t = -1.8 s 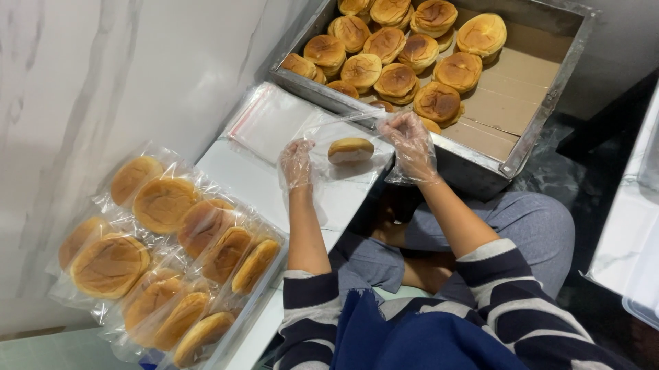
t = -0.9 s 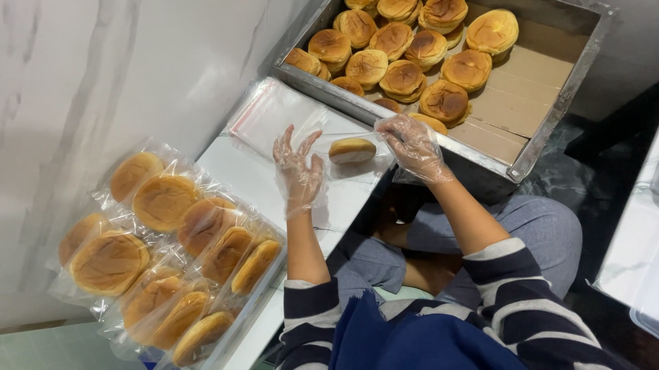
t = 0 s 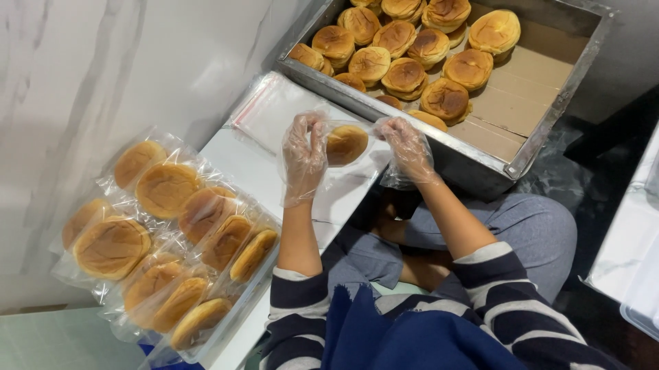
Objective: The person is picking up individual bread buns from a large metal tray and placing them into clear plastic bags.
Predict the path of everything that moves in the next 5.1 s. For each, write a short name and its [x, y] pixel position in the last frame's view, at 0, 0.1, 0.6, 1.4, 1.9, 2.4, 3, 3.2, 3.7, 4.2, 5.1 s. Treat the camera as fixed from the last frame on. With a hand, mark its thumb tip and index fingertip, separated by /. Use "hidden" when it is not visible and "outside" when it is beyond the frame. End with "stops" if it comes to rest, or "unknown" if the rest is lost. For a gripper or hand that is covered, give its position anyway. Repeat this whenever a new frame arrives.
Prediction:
bun in clear plastic bag: [346, 144] [345, 142] [355, 156] [334, 186] [115, 236] outside [5, 220] [35, 226] [39, 226] [47, 222] [47, 222]
left hand: [319, 123]/[325, 123] [312, 125]/[318, 126] [303, 138]/[307, 140] [280, 174]/[295, 164] [23, 237]/[42, 224] outside outside outside [12, 229]/[23, 225] outside/[8, 247] [75, 260]/[43, 242]
right hand: [378, 126]/[377, 131] [381, 119]/[378, 128] [391, 116]/[384, 124] [356, 135]/[355, 144] [374, 135]/[369, 136] [377, 129]/[373, 131] [367, 129]/[364, 130] [367, 129]/[364, 129] [367, 129]/[365, 131] [370, 128]/[366, 128] [417, 108]/[417, 113]

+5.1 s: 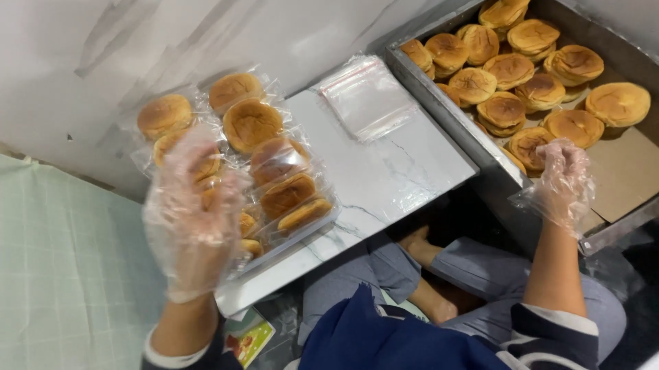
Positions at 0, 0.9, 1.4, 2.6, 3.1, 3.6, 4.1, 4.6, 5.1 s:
clear plastic bag: hidden [368, 102] [368, 102] [368, 102] [369, 103] [367, 101] [368, 99] [413, 94] [473, 103]
left hand: [241, 169]/[223, 142] [354, 102]/[323, 101] [356, 106]/[319, 101] [353, 112]/[328, 99] [353, 111]/[328, 101] [352, 110]/[330, 93] [340, 98]/[341, 103] [432, 78]/[431, 77] [463, 87]/[464, 79]
right hand: [554, 150]/[547, 155] [528, 154]/[591, 136] [527, 153]/[594, 134] [540, 158]/[597, 140] [541, 158]/[587, 140] [541, 156]/[585, 139] [539, 155]/[579, 137] [547, 120]/[577, 101] [512, 94]/[511, 88]

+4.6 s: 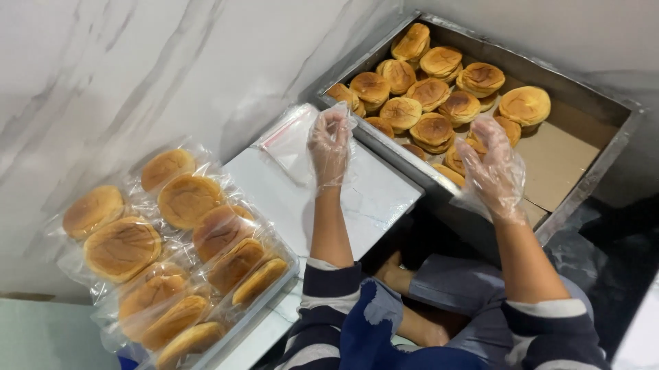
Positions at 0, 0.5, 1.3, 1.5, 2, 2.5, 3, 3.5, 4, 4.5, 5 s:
clear plastic bag: [332, 139] [389, 138] [399, 139] [398, 140] [397, 141] [398, 138] [398, 147] [398, 149] [400, 160] [400, 160] [386, 156]
left hand: [346, 122]/[344, 121] [374, 126]/[375, 118] [364, 132]/[372, 112] [362, 132]/[369, 111] [359, 132]/[367, 113] [361, 134]/[367, 112] [358, 134]/[365, 114] [357, 132]/[365, 114] [370, 133]/[382, 114] [365, 131]/[378, 113] [348, 133]/[356, 123]
right hand: [455, 143]/[475, 122] [420, 125]/[419, 119] [434, 117]/[438, 115] [433, 121]/[439, 120] [433, 128]/[434, 121] [433, 128]/[431, 126] [446, 123]/[425, 121] [449, 112]/[423, 111] [427, 132]/[405, 123] [424, 128]/[395, 130] [426, 115]/[407, 116]

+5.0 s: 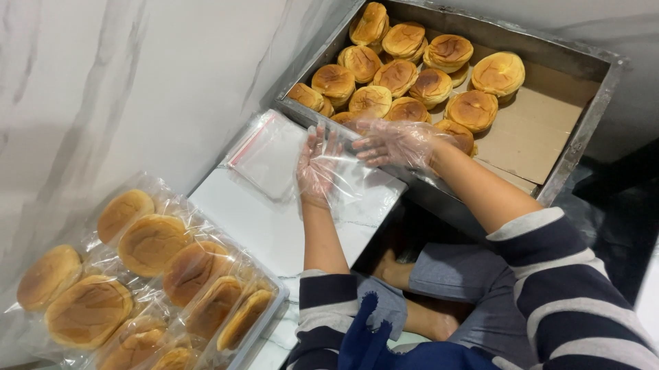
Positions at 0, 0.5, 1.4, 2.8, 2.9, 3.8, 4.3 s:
clear plastic bag: [345, 164] [340, 148] [332, 164] stops
pale golden bun: [370, 102] [370, 102] [370, 102] [399, 85] [400, 97] [400, 110] [403, 106]
left hand: [303, 146]/[308, 136] [292, 153]/[292, 142] [288, 159]/[285, 148] [287, 161]/[284, 151] stops
right hand: [373, 118]/[357, 120] [431, 90]/[426, 88] [400, 114]/[404, 99] [410, 84]/[413, 79] [415, 98]/[411, 94] [404, 100]/[417, 99] [405, 101]/[411, 88]

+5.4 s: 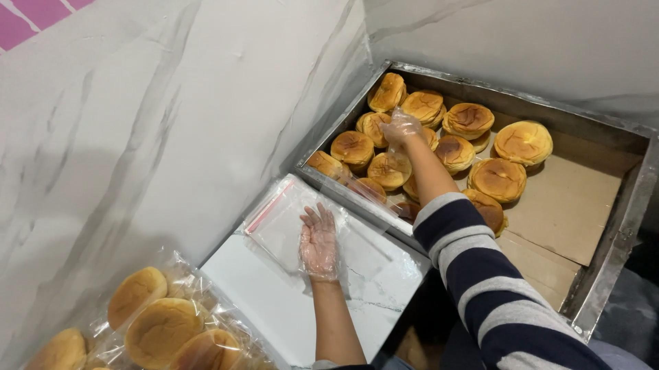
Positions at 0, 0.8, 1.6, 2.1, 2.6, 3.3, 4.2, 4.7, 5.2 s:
clear plastic bag: [348, 226] [351, 234] [369, 231] [361, 241] [352, 224] [356, 229] [349, 236] [347, 232] [347, 226]
golden brown bun: [375, 127] [391, 125] [408, 199] [389, 218] [384, 209] [371, 222] [355, 230] [358, 224] [355, 216]
left hand: [303, 226]/[299, 217] [303, 233]/[300, 224] [313, 231]/[313, 219] [307, 230]/[312, 216] [315, 227]/[326, 218] [326, 227]/[335, 213] [321, 228]/[331, 215] [312, 229]/[324, 216] [319, 233]/[324, 216]
right hand: [376, 124]/[393, 116] [396, 109]/[398, 103] [417, 179]/[418, 173] [401, 200]/[397, 188] [398, 194]/[395, 185] [389, 210]/[387, 207] [380, 218]/[375, 200] [372, 220]/[372, 204] [381, 208]/[371, 194]

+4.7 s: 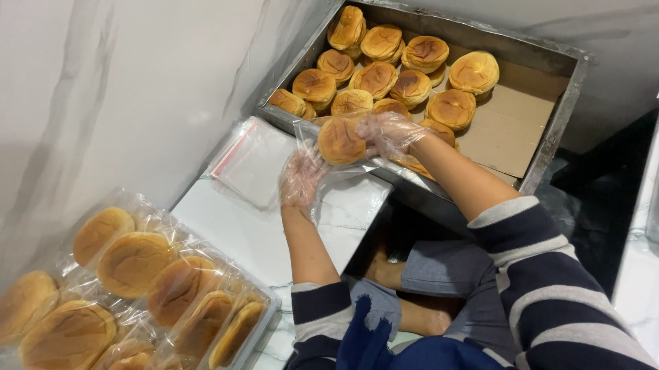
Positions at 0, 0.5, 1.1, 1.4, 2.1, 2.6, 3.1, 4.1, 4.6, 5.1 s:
clear plastic bag: [332, 152] [331, 148] [329, 151] [327, 158] [329, 162] [328, 143] [364, 148] [341, 215] [340, 216] [332, 209]
golden brown bun: [343, 139] [340, 132] [339, 136] [335, 145] [334, 153] [325, 141] [362, 147] [342, 217] [344, 217] [336, 211]
left hand: [297, 152]/[308, 141] [304, 157]/[308, 141] [285, 149]/[300, 142] [285, 146]/[313, 137] [295, 151]/[314, 143] [302, 142]/[314, 133] [327, 150]/[337, 139] [303, 194]/[303, 193] [300, 201]/[298, 200] [289, 204]/[287, 209]
right hand: [357, 135]/[355, 122] [365, 124]/[354, 113] [354, 132]/[346, 123] [359, 137]/[344, 122] [345, 138]/[340, 129] [402, 97]/[386, 116] [398, 140]/[399, 141] [375, 193]/[378, 196] [368, 200]/[369, 201] [362, 194]/[369, 191]

